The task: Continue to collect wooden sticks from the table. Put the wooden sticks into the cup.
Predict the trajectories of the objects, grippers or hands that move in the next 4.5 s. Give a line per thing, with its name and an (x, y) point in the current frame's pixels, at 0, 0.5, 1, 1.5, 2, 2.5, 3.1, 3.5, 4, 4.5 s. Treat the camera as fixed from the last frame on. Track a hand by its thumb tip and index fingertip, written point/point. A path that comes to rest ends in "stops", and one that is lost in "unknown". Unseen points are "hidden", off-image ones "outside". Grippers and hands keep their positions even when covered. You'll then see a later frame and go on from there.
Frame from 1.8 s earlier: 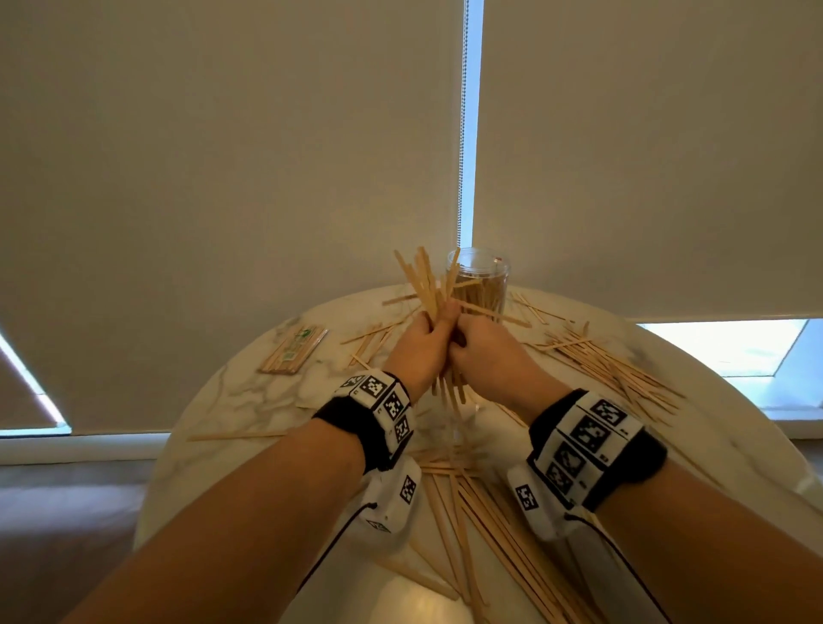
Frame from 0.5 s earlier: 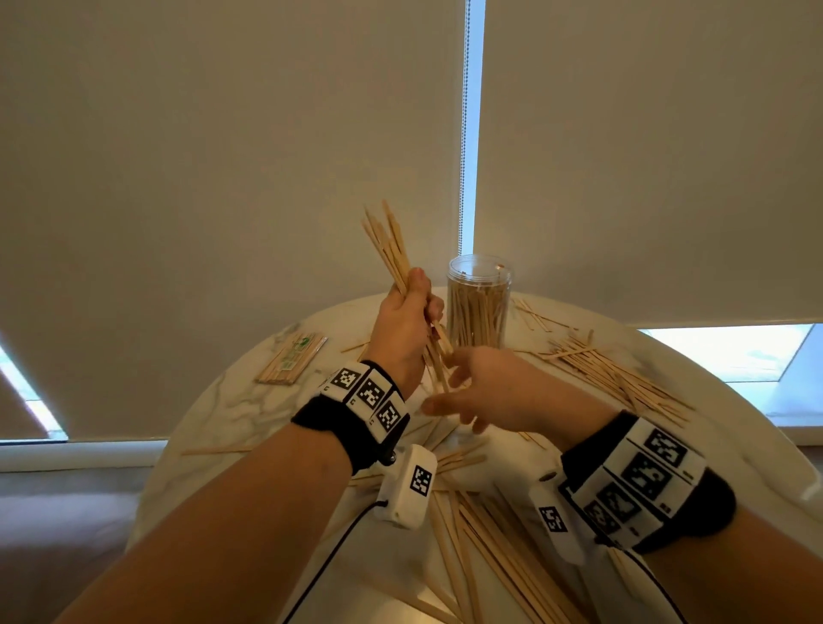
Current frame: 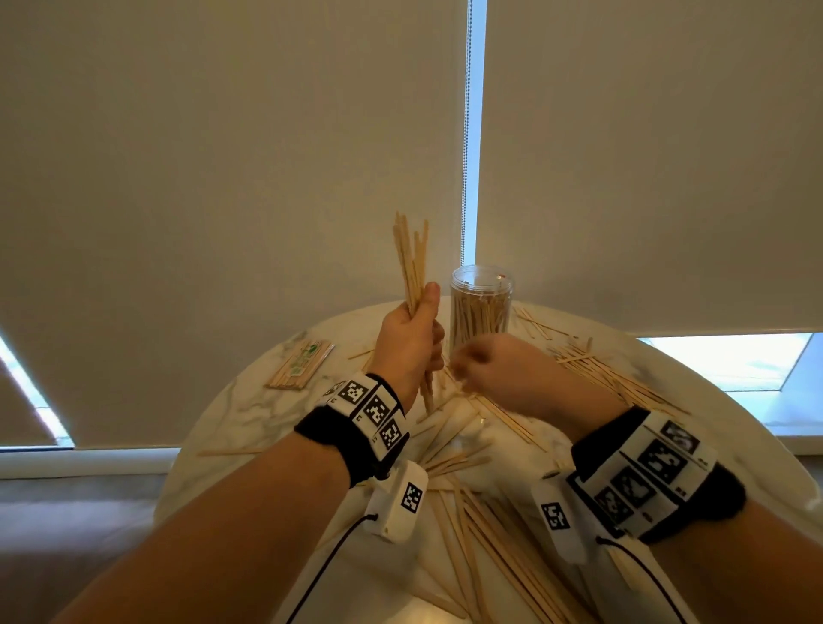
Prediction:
bundle of wooden sticks: (418, 306) (486, 373) (475, 378) (472, 368) (459, 362) (460, 353) (473, 352) (462, 335) (502, 252) (479, 296)
left hand: (435, 285)/(435, 317) (507, 382)/(483, 405) (509, 410)/(462, 297) (462, 321)/(441, 311) (452, 329)/(460, 351) (433, 313)/(454, 343) (478, 318)/(473, 358) (460, 320)/(463, 337) (497, 302)/(442, 273) (495, 313)/(460, 281)
right hand: (444, 359)/(449, 366) (485, 312)/(487, 351) (467, 352)/(490, 382) (503, 326)/(534, 366) (472, 319)/(490, 361) (484, 309)/(494, 353) (499, 303)/(510, 343) (469, 304)/(498, 333) (501, 223)/(532, 232) (473, 275)/(478, 283)

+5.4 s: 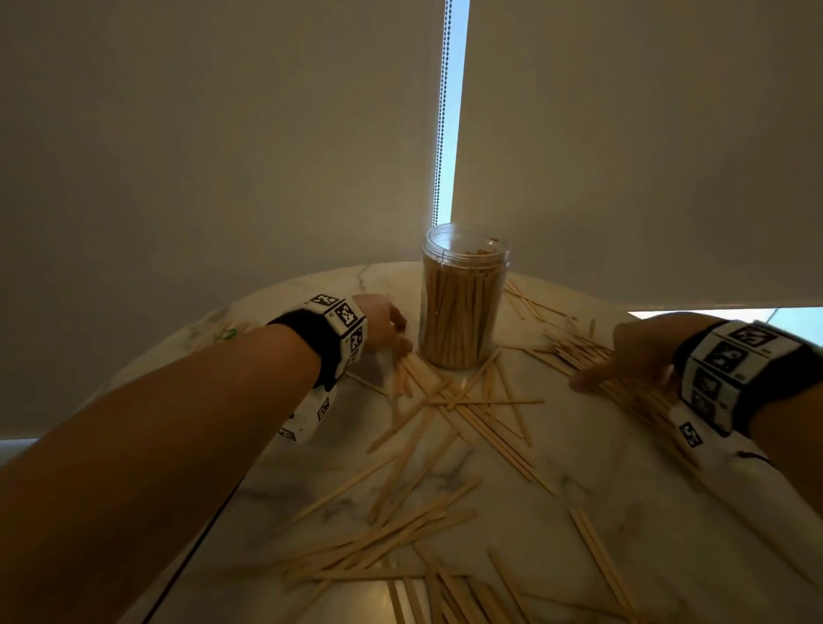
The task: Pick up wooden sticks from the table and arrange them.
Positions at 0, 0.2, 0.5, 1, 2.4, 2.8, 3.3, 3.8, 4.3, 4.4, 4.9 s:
bundle of wooden sticks: hidden hidden hidden hidden (391, 298) (372, 276) (367, 251) (523, 281) (501, 323) (494, 336) (499, 288)
left hand: (415, 343)/(402, 321) (400, 372)/(390, 346) (402, 430)/(391, 392) (385, 426)/(358, 378) (385, 266)/(404, 281) (362, 221)/(378, 241) (349, 178)/(372, 214) (548, 303)/(516, 330) (527, 341)/(518, 302) (515, 352)/(510, 290) (430, 178)/(425, 186)
right hand: (567, 371)/(626, 367) (561, 387)/(599, 383) (532, 448)/(561, 450) (520, 475)/(541, 482) (410, 357)/(419, 332) (416, 361)/(423, 353) (418, 342)/(415, 363) (658, 112)/(618, 99) (506, 271)/(509, 313) (490, 294)/(491, 324) (555, 230)/(570, 301)

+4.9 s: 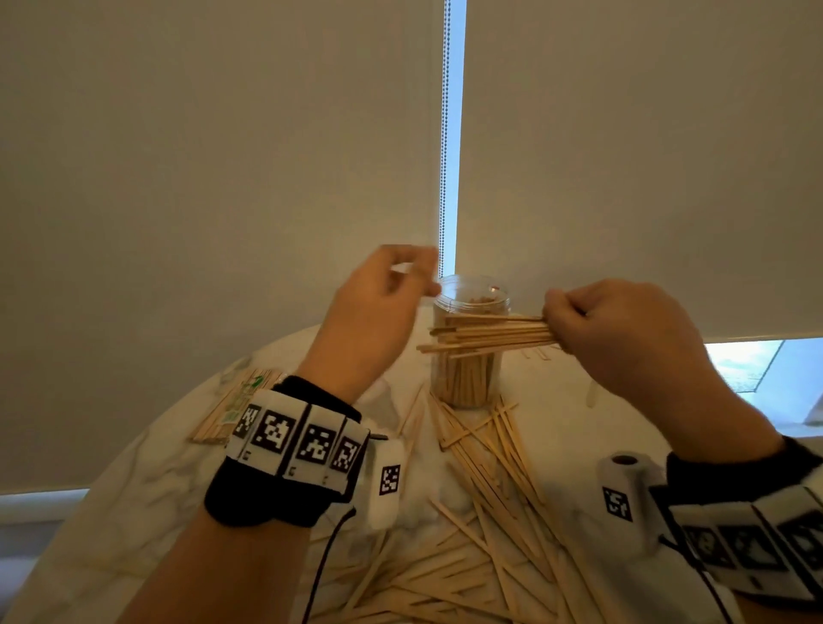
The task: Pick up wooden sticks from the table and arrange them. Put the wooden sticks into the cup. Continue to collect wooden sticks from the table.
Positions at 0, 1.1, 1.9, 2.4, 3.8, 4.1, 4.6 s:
bundle of wooden sticks: (502, 335) (467, 339) (471, 297) (469, 317) hidden hidden hidden
left hand: (439, 249)/(434, 251) (455, 289)/(464, 338) (504, 326)/(468, 303) (502, 332)/(446, 306) (414, 549)/(373, 513) (414, 495)/(391, 477) (436, 497)/(407, 493)
right hand: (546, 285)/(565, 345) (472, 312)/(498, 342) (465, 281)/(491, 271) (447, 284)/(458, 294) (491, 519)/(523, 515) (508, 505)/(528, 499) (522, 500)/(534, 494)

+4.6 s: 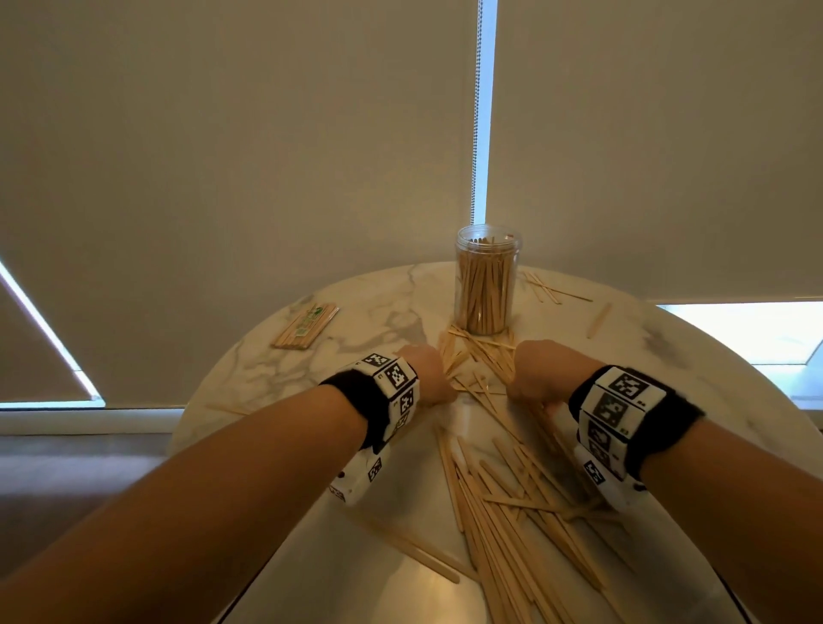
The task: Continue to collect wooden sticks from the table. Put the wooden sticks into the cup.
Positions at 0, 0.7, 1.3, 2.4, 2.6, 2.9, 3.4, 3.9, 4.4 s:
bundle of wooden sticks: hidden (442, 372) (426, 314) (410, 255) (415, 242) (487, 227) (485, 261) (487, 262) (471, 252)
left hand: (450, 386)/(429, 383) (457, 398)/(431, 397) (438, 310)/(443, 324) (404, 224)/(423, 255) (437, 210)/(428, 249) (502, 238)/(485, 270) (510, 285)/(492, 252) (521, 268)/(502, 186) (439, 161)/(497, 206)
right hand: (512, 386)/(524, 386) (531, 371)/(541, 385) (504, 322)/(508, 334) (425, 341)/(431, 346) (439, 293)/(446, 273) (572, 117)/(564, 107) (493, 218)/(496, 241) (498, 216)/(514, 258) (485, 200)/(495, 255)

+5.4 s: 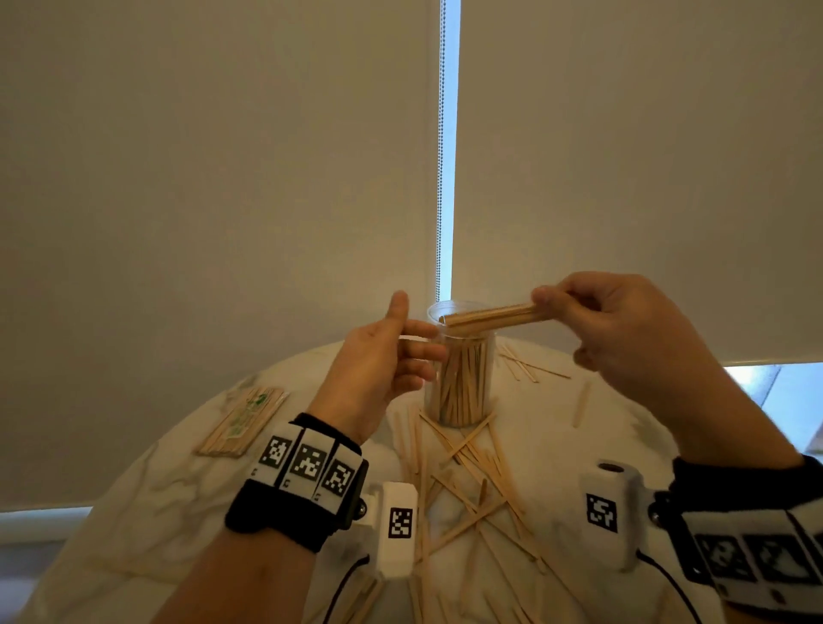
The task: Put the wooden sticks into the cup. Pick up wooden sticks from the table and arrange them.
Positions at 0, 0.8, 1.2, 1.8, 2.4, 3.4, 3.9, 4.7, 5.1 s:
bundle of wooden sticks: (502, 316) (449, 311) (457, 336) (457, 340) hidden hidden hidden hidden hidden
bundle of wooden sticks: hidden hidden hidden hidden hidden hidden outside (377, 558) outside
left hand: (407, 298)/(437, 334) (485, 359)/(438, 332) (482, 360)/(435, 332) (480, 366)/(434, 337) (412, 475)/(365, 471) outside outside (387, 514)/(418, 544) (437, 519)/(413, 605)
right hand: (535, 289)/(527, 313) (439, 291)/(458, 292) (438, 306)/(446, 301) (443, 313)/(442, 320) (575, 435)/(589, 445) outside outside (389, 578)/(409, 578) (392, 426)/(377, 441)

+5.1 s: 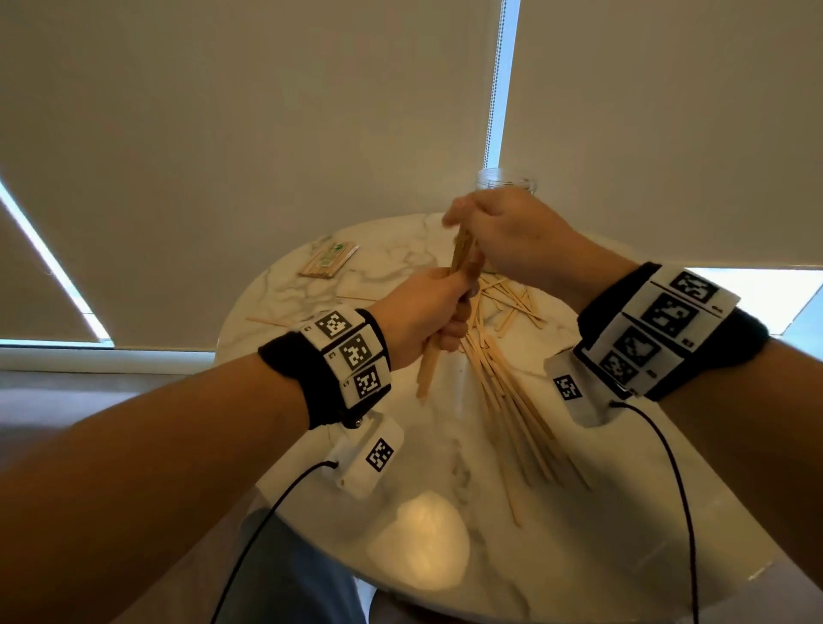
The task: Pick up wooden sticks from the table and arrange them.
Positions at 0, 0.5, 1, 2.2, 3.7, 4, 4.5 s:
bundle of wooden sticks: (446, 309) (414, 310) (433, 323) (455, 243) (524, 205) (516, 204) (530, 174)
left hand: (483, 255)/(466, 292) (419, 244)/(425, 275) (434, 266)/(445, 288) (458, 213)/(478, 233) (538, 205)/(528, 216) (527, 220)/(531, 163) (501, 115)/(481, 112)
right hand: (461, 194)/(448, 215) (456, 298)/(495, 346) (506, 401)/(525, 398) (463, 241)/(467, 249) (526, 129)/(503, 156) (526, 161)/(517, 195) (579, 127)/(575, 174)

